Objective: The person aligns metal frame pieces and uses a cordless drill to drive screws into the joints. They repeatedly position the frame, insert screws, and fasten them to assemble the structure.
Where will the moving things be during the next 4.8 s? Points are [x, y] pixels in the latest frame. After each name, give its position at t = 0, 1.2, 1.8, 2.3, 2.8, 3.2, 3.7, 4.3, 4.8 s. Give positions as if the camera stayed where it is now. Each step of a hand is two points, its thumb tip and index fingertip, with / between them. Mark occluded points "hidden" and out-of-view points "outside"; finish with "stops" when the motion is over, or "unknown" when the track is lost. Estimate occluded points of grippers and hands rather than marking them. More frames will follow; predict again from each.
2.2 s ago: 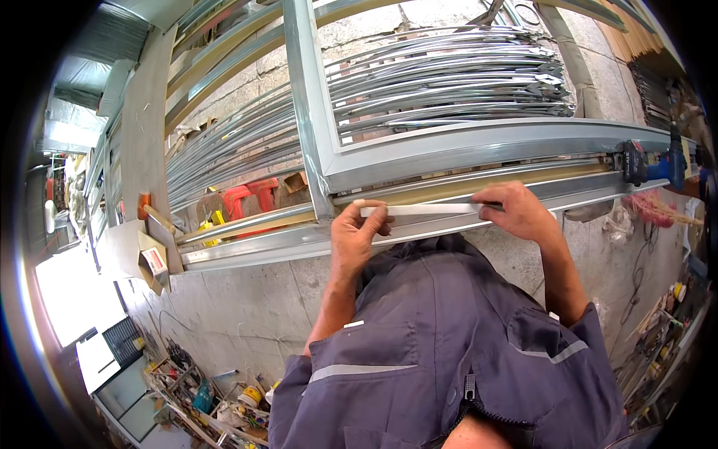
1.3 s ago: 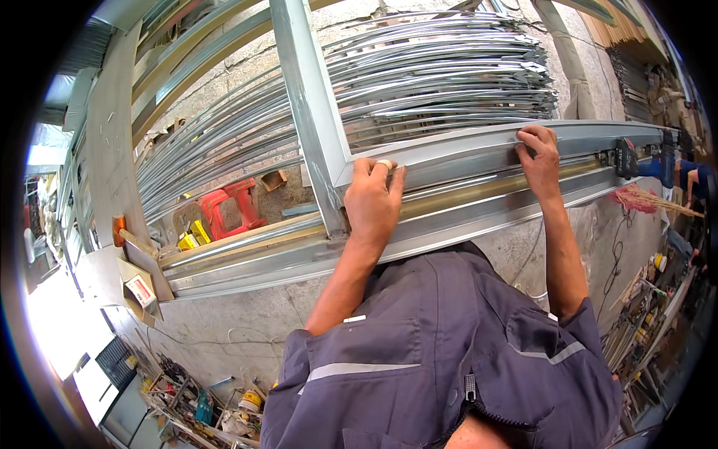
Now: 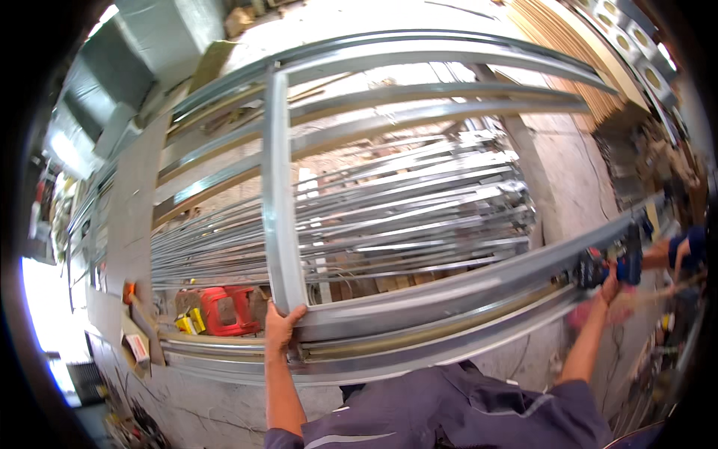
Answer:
blue cordless drill: [617, 264] [402, 200] [342, 224] [345, 232] [341, 233] [332, 235] [334, 239] [342, 241] [345, 241]
left hand: [305, 308]/[285, 296] [311, 310]/[283, 304] [310, 320]/[269, 323] [307, 321]/[265, 331] stops
right hand: [613, 260]/[611, 262] [434, 198]/[418, 188] [379, 239]/[366, 234] [392, 241]/[364, 238] [389, 244]/[361, 243] [379, 244]/[354, 245] [385, 249]/[354, 248] [394, 250]/[360, 249] [395, 250]/[363, 249]

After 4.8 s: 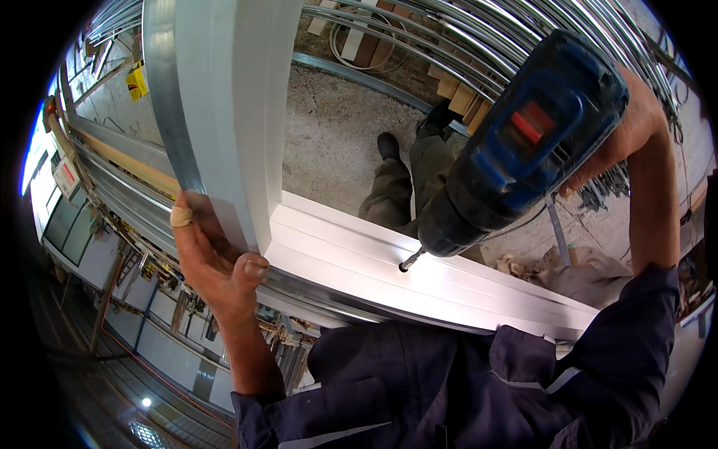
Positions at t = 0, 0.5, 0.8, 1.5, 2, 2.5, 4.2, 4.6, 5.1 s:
blue cordless drill: [527, 140] [528, 137] [532, 139] [536, 134] [537, 141] [532, 131] [580, 361] [504, 412] [533, 417]
left hand: [257, 255]/[181, 193] [257, 258]/[181, 194] [264, 252]/[184, 189] [269, 252]/[192, 180] [262, 257]/[188, 187] [263, 255]/[185, 189] [330, 414]/[350, 404] [250, 273]/[244, 267] [247, 253]/[243, 245]
right hand: [556, 186]/[509, 119] [562, 180]/[517, 121] [565, 178]/[523, 119] [574, 177]/[533, 116] [567, 177]/[529, 114] [562, 169]/[519, 114] [572, 360]/[601, 363] [485, 425]/[529, 400] [526, 421]/[551, 418]

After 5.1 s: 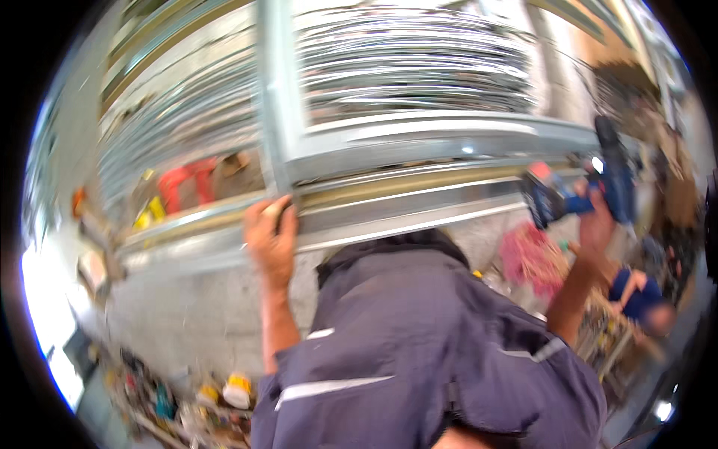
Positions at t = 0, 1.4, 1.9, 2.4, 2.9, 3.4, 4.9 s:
white plastic strip: [443, 127] [443, 127] [443, 127] [443, 127] [443, 127] [443, 127] [426, 139]
blue cordless drill: [595, 185] [626, 177] [615, 165] [584, 164] [585, 172] [585, 159] [525, 153]
left hand: [291, 211]/[287, 199] [281, 210]/[279, 203] [282, 211]/[280, 204] [289, 211]/[284, 206] [290, 208]/[284, 203] [279, 165]/[272, 165] [284, 170]/[270, 161]
right hand: [594, 190]/[603, 169] [605, 162]/[608, 163] [595, 172]/[605, 159] [579, 170]/[591, 158] [582, 172]/[594, 160] [581, 151]/[596, 150] [471, 147]/[465, 129]

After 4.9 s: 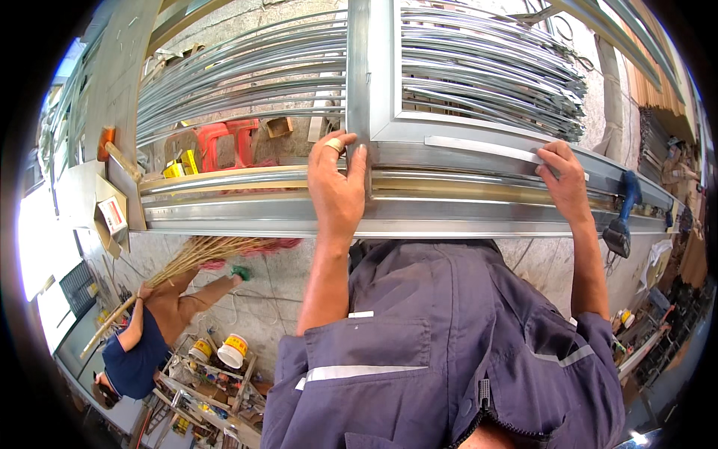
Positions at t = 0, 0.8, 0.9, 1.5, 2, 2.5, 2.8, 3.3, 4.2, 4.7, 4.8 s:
white plastic strip: [499, 150] [490, 171] [492, 169] [487, 174] [481, 173] [486, 189] [490, 188] [496, 182] stops
left hand: [362, 148]/[348, 136] [370, 135]/[344, 128] [367, 136]/[345, 129] [438, 178]/[432, 179] [453, 176]/[445, 178] [466, 172]/[476, 183] [465, 172]/[475, 183] [472, 167]/[484, 177] [479, 167]/[491, 178] stops
right hand: [540, 170]/[540, 153] [533, 198]/[527, 187] [532, 199]/[528, 188] [525, 206]/[522, 191] [522, 210]/[520, 197] [518, 190]/[518, 172] [477, 142]/[460, 111] [475, 144]/[461, 133] [478, 143]/[455, 128] [484, 146]/[458, 131] [485, 145]/[457, 130]

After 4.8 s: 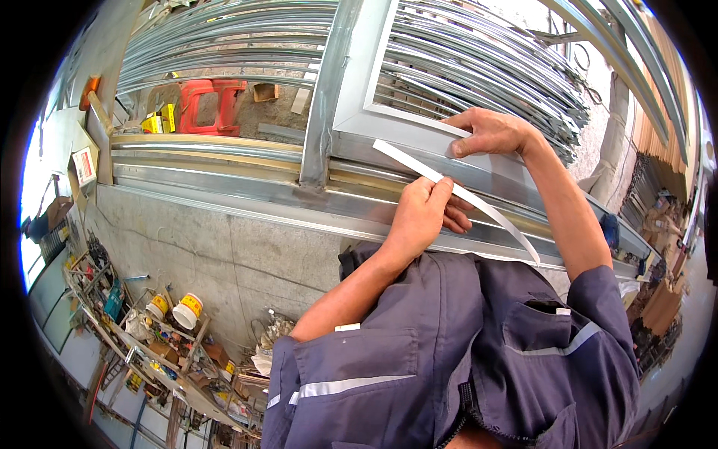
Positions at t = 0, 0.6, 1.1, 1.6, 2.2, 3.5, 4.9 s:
white plastic strip: [467, 195] [466, 193] [469, 195] [469, 192] [470, 191] [427, 196] [425, 222]
left hand: [449, 179]/[461, 194] [449, 178]/[460, 192] [450, 178]/[461, 192] [451, 176]/[464, 191] [453, 175]/[467, 192] [417, 183]/[425, 205] [379, 146]/[388, 171]
right hand: [460, 155]/[435, 132] [461, 154]/[436, 131] [459, 153]/[437, 128] [458, 147]/[464, 133] [458, 140]/[477, 144] [428, 207]/[423, 182] [433, 134]/[441, 117]

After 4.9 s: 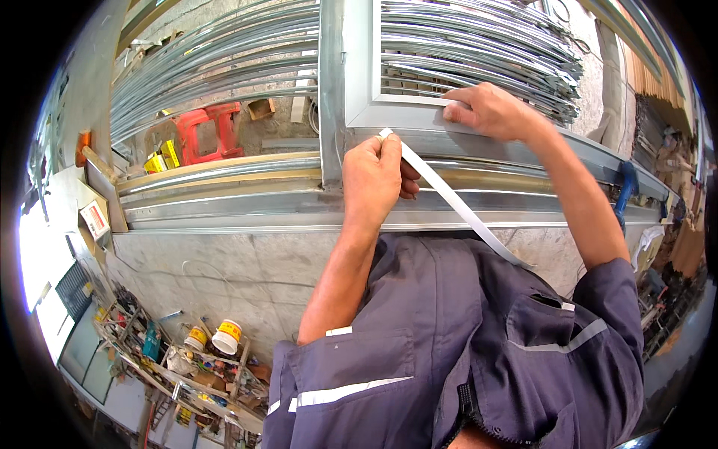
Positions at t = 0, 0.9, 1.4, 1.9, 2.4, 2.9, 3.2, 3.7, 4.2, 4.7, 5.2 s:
white plastic strip: [455, 202] [473, 180] [465, 177] [468, 180] [468, 183] [466, 180] [466, 179] [464, 182] [458, 184] stops
right hand: [444, 113]/[446, 95] [440, 110]/[456, 107] [441, 107]/[455, 104] [441, 107]/[450, 95] [442, 110]/[445, 90] [444, 111]/[446, 90] [446, 110]/[448, 88] [447, 110]/[449, 88] [448, 91]/[450, 91] [451, 81]/[453, 90] [453, 79]/[455, 90]

